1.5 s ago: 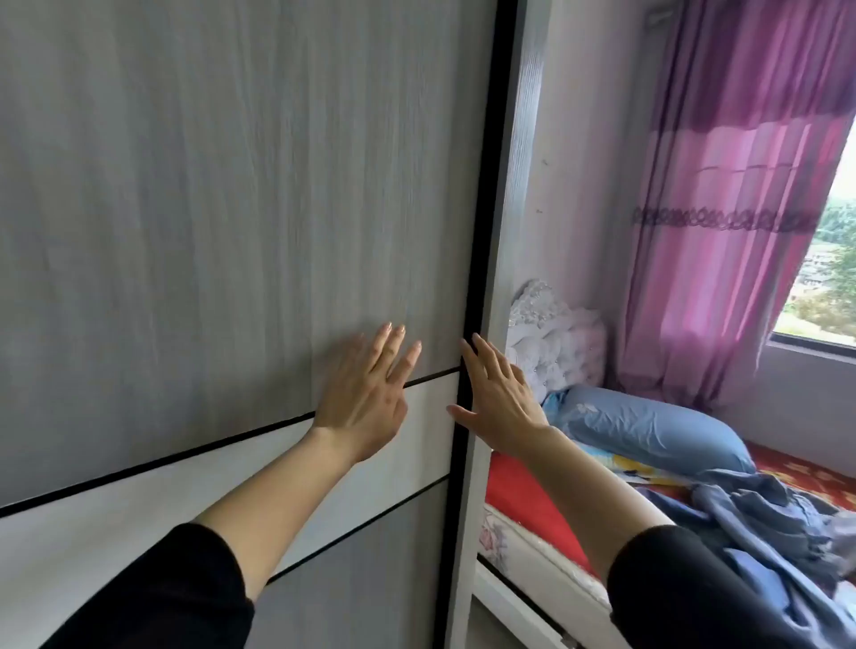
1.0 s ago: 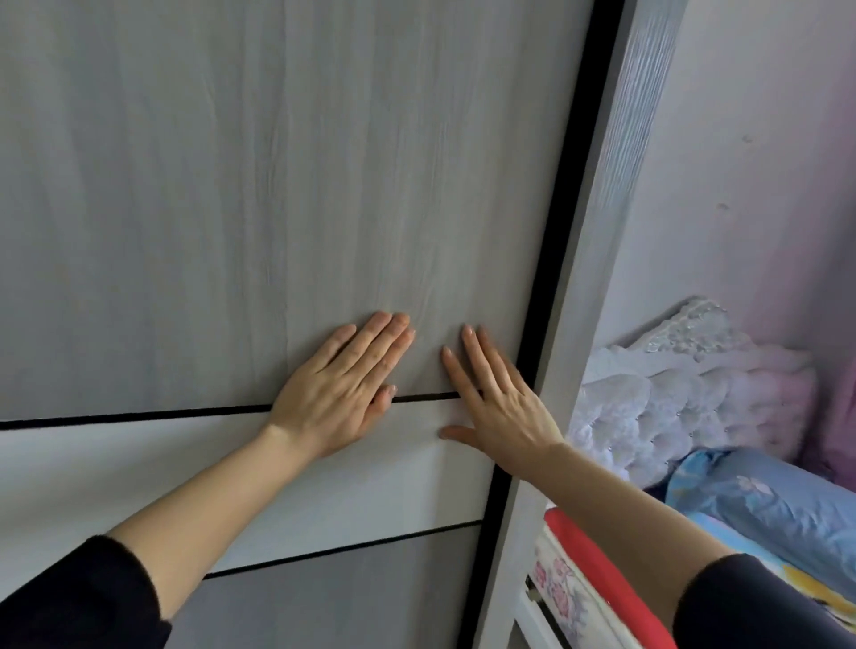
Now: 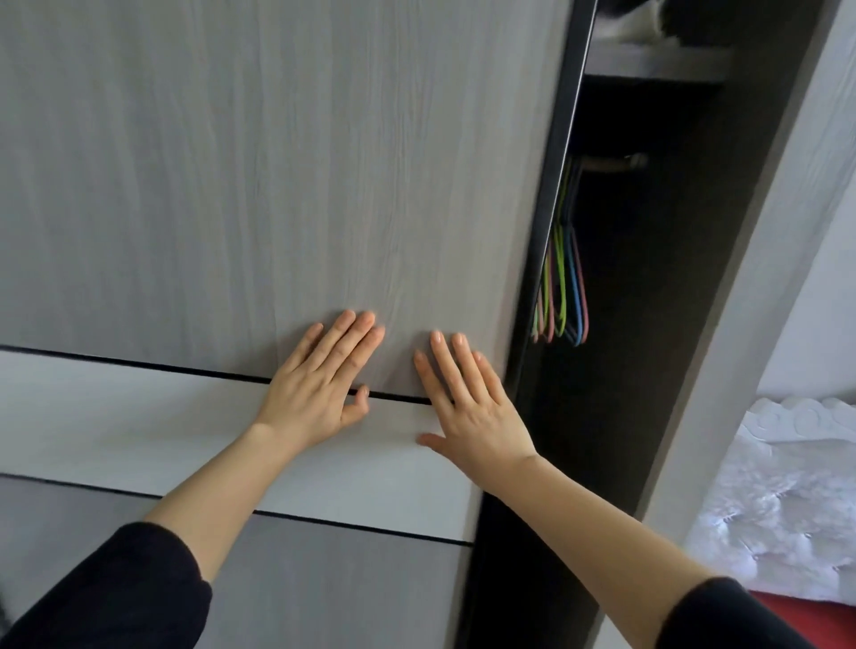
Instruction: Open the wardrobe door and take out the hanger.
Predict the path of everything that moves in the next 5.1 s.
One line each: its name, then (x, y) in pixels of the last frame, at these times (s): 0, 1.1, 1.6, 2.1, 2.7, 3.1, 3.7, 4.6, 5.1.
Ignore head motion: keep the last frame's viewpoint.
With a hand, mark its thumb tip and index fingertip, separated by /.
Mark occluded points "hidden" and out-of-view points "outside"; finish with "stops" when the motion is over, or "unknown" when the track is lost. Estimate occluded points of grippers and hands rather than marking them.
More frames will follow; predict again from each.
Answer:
grey sliding wardrobe door: (241, 308) outside outside outside hidden hidden hidden hidden hidden
light green wire hanger: hidden hidden hidden hidden (444, 235) (444, 235) (431, 223) (440, 437) outside
left hand: (362, 380)/(372, 320) (59, 375)/outside outside (34, 369)/(6, 286) (394, 253)/(385, 192) (436, 187)/(437, 142) (432, 178)/(434, 140) (469, 378)/(474, 359) outside
right hand: (429, 442)/(431, 352) (104, 340)/(70, 280) (7, 332)/outside (121, 324)/(102, 274) (439, 285)/(444, 250) (499, 231)/(503, 218) (501, 215)/(508, 212) (505, 425)/(495, 445) outside

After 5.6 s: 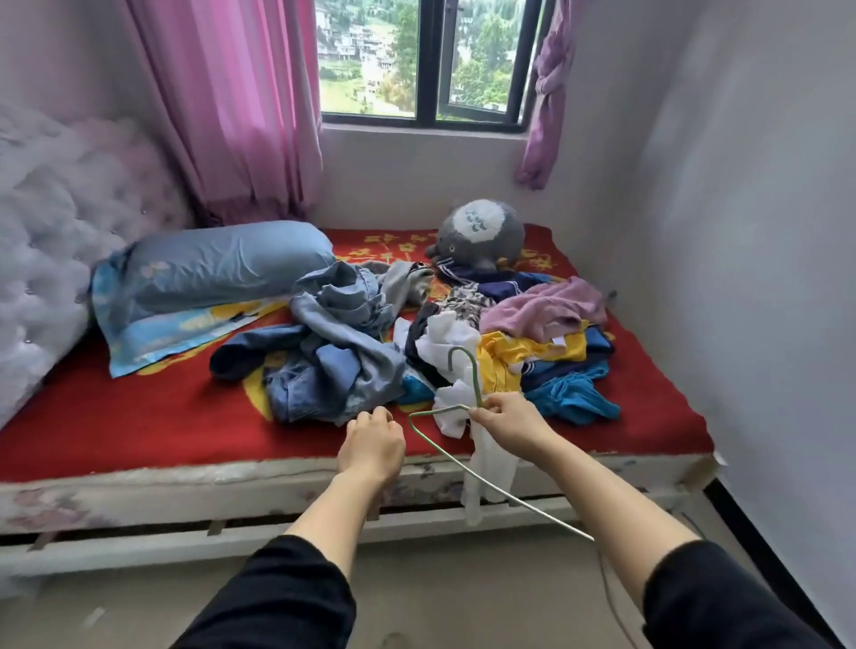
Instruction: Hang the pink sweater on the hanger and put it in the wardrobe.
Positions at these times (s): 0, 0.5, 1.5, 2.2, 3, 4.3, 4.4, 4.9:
light green wire hanger: (488, 442) (557, 355) (615, 352) (612, 328) (638, 191) (590, 144) (585, 145) (555, 182)
pink cable-knit sweater: (546, 310) (546, 310) (542, 304) (567, 286) (581, 180) (548, 257) (549, 258) (536, 252)
left hand: (387, 418)/(389, 423) (491, 321)/(490, 328) (577, 318)/(580, 308) (588, 274)/(589, 279) (555, 96)/(563, 98) (536, 212)/(528, 215) (539, 215)/(529, 219) (516, 194)/(518, 191)
right hand: (469, 409)/(480, 427) (550, 320)/(564, 330) (622, 322)/(619, 333) (601, 298)/(608, 308) (627, 156)/(630, 161) (618, 133)/(614, 130) (612, 138)/(608, 132) (580, 190)/(574, 195)

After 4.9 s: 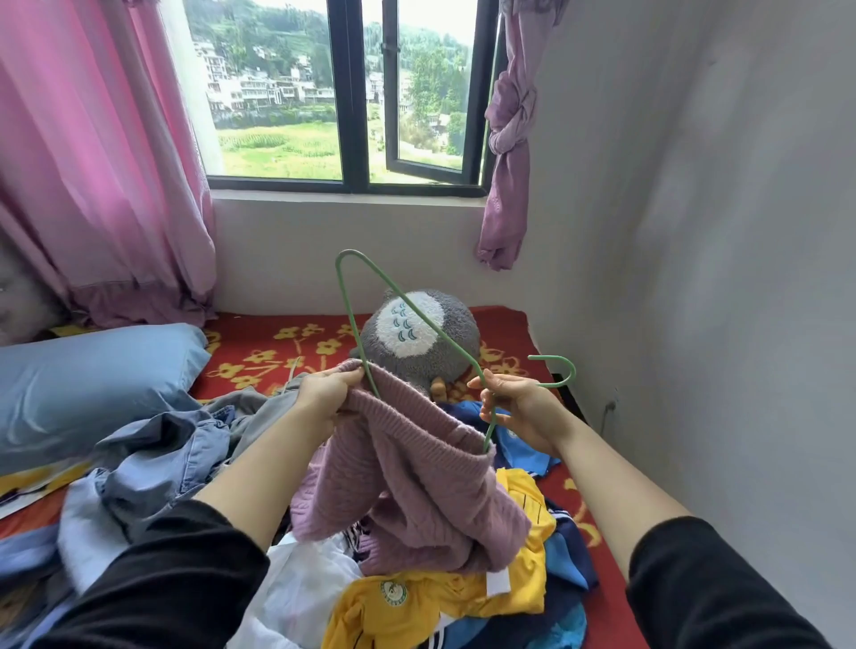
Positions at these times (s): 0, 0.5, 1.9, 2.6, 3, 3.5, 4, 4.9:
light green wire hanger: (435, 355) (439, 345) (462, 394) (419, 287) (317, 260) hidden hidden hidden
pink cable-knit sweater: (408, 482) (427, 466) (422, 474) (413, 424) (336, 460) hidden hidden hidden
left hand: (363, 372)/(363, 370) (348, 380)/(351, 380) (347, 396)/(350, 377) (309, 331)/(301, 330) (147, 359)/(132, 396) unknown
right hand: (481, 377)/(468, 390) (472, 345)/(469, 363) (469, 391)/(475, 404) (408, 290)/(409, 297) (315, 255)/(319, 241) outside unknown

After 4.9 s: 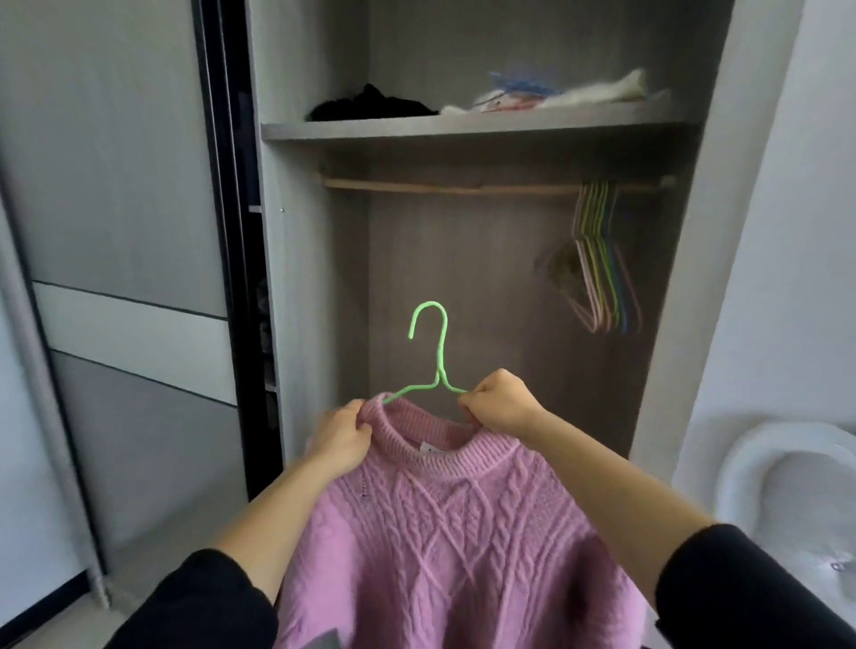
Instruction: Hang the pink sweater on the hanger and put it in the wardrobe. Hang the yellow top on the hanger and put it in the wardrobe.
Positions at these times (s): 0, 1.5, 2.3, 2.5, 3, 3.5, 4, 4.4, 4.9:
light green wire hanger: (439, 383) (364, 218) (345, 227) (345, 227) (345, 227) (345, 227) (345, 227) hidden hidden
pink cable-knit sweater: (448, 549) (330, 272) (318, 279) (318, 279) (318, 279) (318, 279) (318, 279) (318, 279) hidden
pale pink wire hanger: (578, 274) (578, 274) (578, 274) (578, 274) (578, 274) (576, 269) (558, 251) (533, 322) (556, 570)
left hand: (362, 424)/(371, 414) (329, 185)/(336, 173) (341, 187)/(339, 174) (368, 200)/(367, 175) (455, 205)/(458, 177) (456, 207)/(458, 178) (458, 208)/(459, 179) (464, 253)/(465, 223) (519, 446)/(537, 445)
right hand: (465, 403)/(473, 422) (350, 227)/(342, 235) (359, 229)/(357, 235) (399, 235)/(406, 232) (528, 235)/(544, 220) (561, 240)/(575, 235) (532, 205)/(553, 226) (512, 277)/(508, 288) (538, 497)/(531, 507)

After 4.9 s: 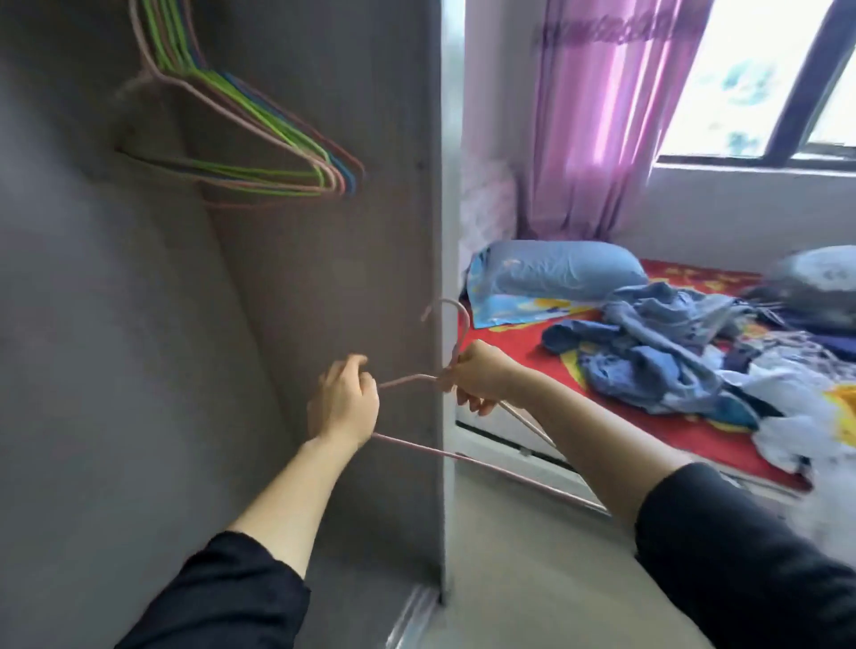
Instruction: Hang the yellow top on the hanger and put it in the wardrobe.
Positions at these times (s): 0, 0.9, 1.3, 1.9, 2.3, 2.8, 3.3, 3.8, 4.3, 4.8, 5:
pale pink wire hanger: (468, 415) outside outside outside outside outside outside outside outside outside outside
yellow top with white collar: (844, 412) (844, 412) (844, 412) (844, 412) (844, 412) outside outside outside outside outside outside
left hand: (359, 373)/(362, 358) outside outside outside outside outside outside outside outside outside outside
right hand: (446, 380)/(449, 393) outside outside outside outside outside outside outside outside outside outside

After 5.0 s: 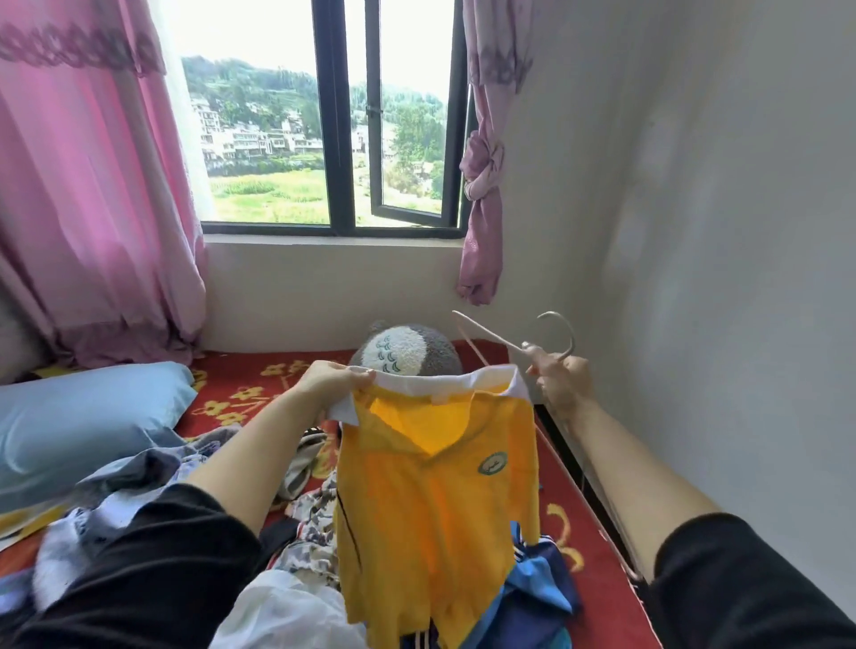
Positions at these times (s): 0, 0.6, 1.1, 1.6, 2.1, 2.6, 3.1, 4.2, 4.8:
pale pink wire hanger: (551, 408) (527, 456) (469, 453) (452, 450) (433, 447) (416, 480) (381, 487) (359, 448) (341, 456)
yellow top with white collar: (435, 495) (389, 529) (389, 529) (389, 527) (387, 521) (375, 522) (381, 533) (392, 528) (386, 529)
left hand: (379, 377)/(369, 382) (378, 379)/(375, 387) (394, 379)/(392, 390) (395, 398)/(411, 400) (396, 417)/(386, 421) (370, 433)/(361, 435) (358, 432)/(359, 428) (290, 458)/(306, 458) (330, 451)/(331, 454)
right hand: (523, 351)/(530, 376) (515, 418)/(523, 436) (463, 412)/(470, 429) (452, 414)/(457, 430) (444, 418)/(446, 415) (456, 494)/(460, 494) (412, 539)/(418, 540) (513, 450)/(499, 451) (506, 443)/(500, 452)

